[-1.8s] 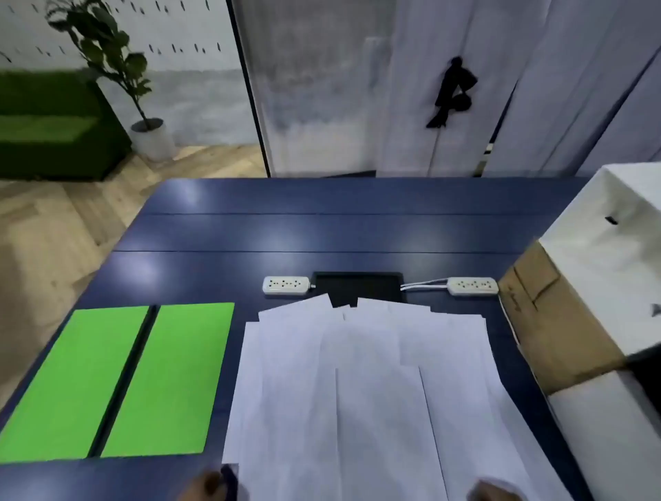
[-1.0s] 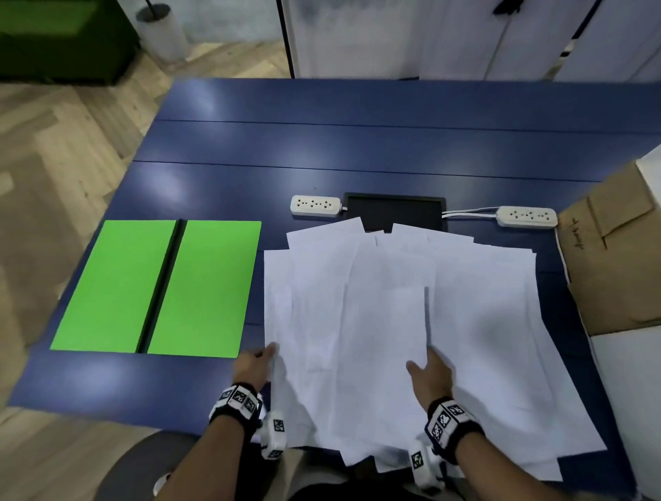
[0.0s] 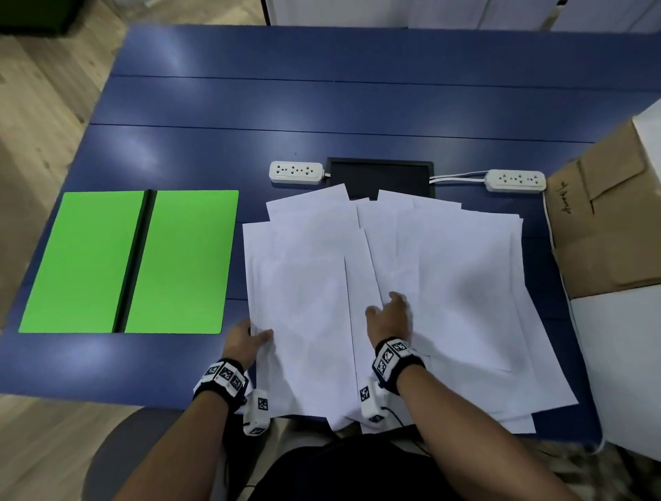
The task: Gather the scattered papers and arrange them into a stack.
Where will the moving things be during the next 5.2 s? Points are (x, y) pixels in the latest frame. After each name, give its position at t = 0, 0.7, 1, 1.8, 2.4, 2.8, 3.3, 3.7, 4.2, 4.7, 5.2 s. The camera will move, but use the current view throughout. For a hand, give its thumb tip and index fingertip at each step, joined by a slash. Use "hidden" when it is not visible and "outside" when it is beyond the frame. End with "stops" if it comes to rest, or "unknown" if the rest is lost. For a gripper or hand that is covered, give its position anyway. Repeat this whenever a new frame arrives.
white paper sheets: (387, 310) (388, 309) (391, 310) (394, 313) (390, 310) (390, 309) (397, 311) (406, 313) (387, 302) (382, 314) (382, 313)
right hand: (375, 308)/(390, 296) (360, 308)/(359, 292) (449, 329)/(474, 310) (498, 328)/(511, 319) (491, 293)/(504, 289) (474, 294)/(486, 281) (550, 340)/(558, 331) (570, 320)/(575, 311) (429, 289)/(431, 271) (358, 312)/(367, 301) (407, 301)/(411, 300)

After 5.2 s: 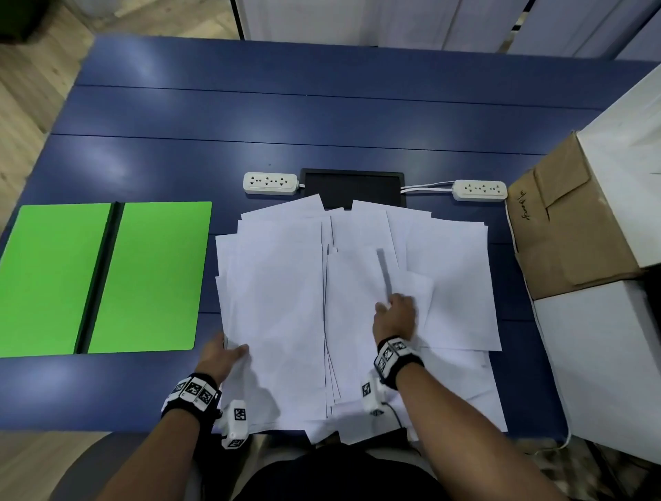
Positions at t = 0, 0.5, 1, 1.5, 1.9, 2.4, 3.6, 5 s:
left hand: (245, 349)/(237, 341) (246, 347)/(239, 338) (246, 347)/(240, 340) (248, 346)/(242, 342) (247, 347)/(239, 344) (248, 347)/(242, 344) (248, 332)/(243, 334) (252, 347)/(248, 335)
right hand: (382, 308)/(386, 307) (393, 300)/(399, 294) (398, 340)/(406, 330) (417, 328)/(427, 322) (467, 310)/(479, 306) (490, 309)/(505, 297) (318, 316)/(314, 302) (358, 317)/(361, 306)

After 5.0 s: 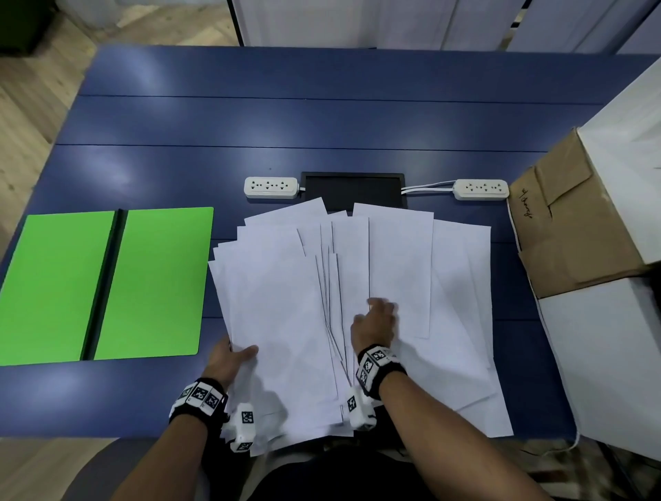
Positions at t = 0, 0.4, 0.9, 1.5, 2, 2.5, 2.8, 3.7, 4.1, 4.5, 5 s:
white paper sheets: (351, 322) (349, 324) (347, 326) (349, 329) (349, 330) (349, 329) (349, 327) (336, 326) (330, 326) (347, 321) (332, 284)
right hand: (361, 319)/(364, 308) (350, 319)/(337, 310) (387, 293)/(409, 289) (451, 332)/(458, 322) (447, 318)/(462, 315) (481, 314)/(493, 310) (485, 309)/(497, 307) (420, 306)/(435, 300) (410, 307)/(423, 301) (461, 292)/(471, 281) (411, 281)/(413, 251)

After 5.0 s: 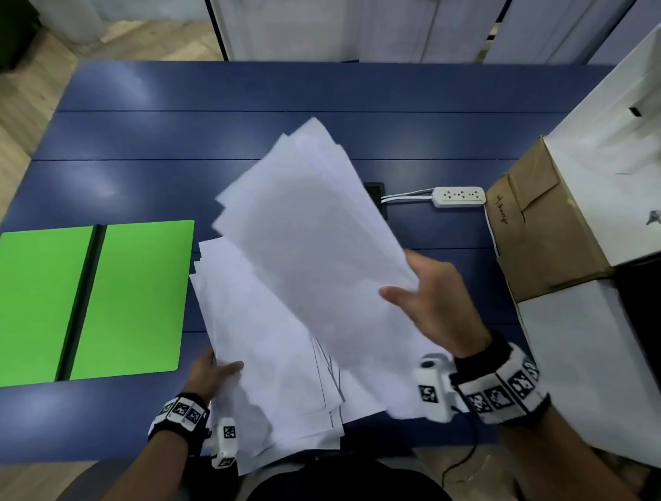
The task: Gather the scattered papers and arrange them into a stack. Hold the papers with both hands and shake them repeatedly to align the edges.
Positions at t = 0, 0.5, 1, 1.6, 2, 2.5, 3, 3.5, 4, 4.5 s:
white paper sheets: (310, 294) (287, 338) (295, 338) (300, 332) (304, 333) (298, 333) (305, 335) (313, 191) (327, 217) (321, 225)
left hand: (243, 368)/(235, 354) (228, 330)/(231, 346) (244, 346)/(239, 339) (267, 333)/(259, 331) (276, 331)/(267, 327) (276, 328)/(271, 335) (274, 333)/(269, 330) (266, 260)/(266, 252) (280, 281)/(271, 256) (282, 298)/(276, 270)
right hand: (381, 290)/(384, 260) (314, 322)/(317, 314) (362, 323)/(370, 323) (345, 304)/(354, 314) (347, 309)/(367, 308) (331, 318)/(347, 310) (351, 330)/(358, 324) (375, 256)/(381, 249) (374, 274)/(381, 256) (374, 274)/(385, 245)

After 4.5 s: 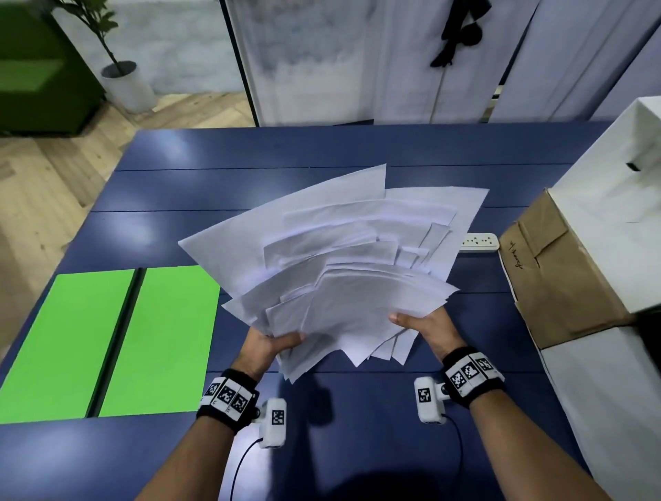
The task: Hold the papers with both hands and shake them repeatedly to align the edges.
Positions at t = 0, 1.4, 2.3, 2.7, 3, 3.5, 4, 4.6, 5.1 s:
left hand: (304, 339)/(299, 312) (305, 319)/(298, 299) (304, 323)/(296, 294) (305, 323)/(294, 291) (305, 326)/(297, 297) (312, 334)/(304, 303) (307, 332)/(298, 302) stops
right hand: (391, 317)/(400, 289) (382, 297)/(382, 295) (398, 260)/(403, 249) (386, 258)/(408, 242) (387, 246)/(409, 240) (383, 249)/(417, 242) (382, 257)/(413, 239) (360, 259)/(411, 243) (353, 250)/(409, 242)

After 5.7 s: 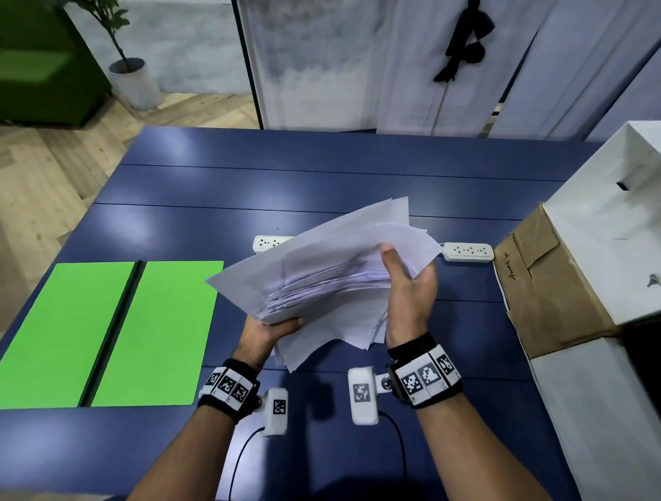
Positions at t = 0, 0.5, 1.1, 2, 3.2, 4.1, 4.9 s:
white paper sheets: (330, 279) (331, 281) (322, 272) (333, 280) (337, 299) (339, 305) (343, 316)
left hand: (301, 324)/(294, 294) (302, 322)/(296, 298) (297, 306)/(296, 300) (302, 314)/(299, 297) (307, 323)/(301, 301) (276, 258)/(285, 293) (307, 310)/(289, 276)
right hand: (383, 250)/(401, 240) (379, 251)/(397, 242) (363, 310)/(397, 264) (365, 300)/(366, 294) (366, 312)/(371, 296) (370, 315)/(373, 299) (377, 311)/(379, 304)

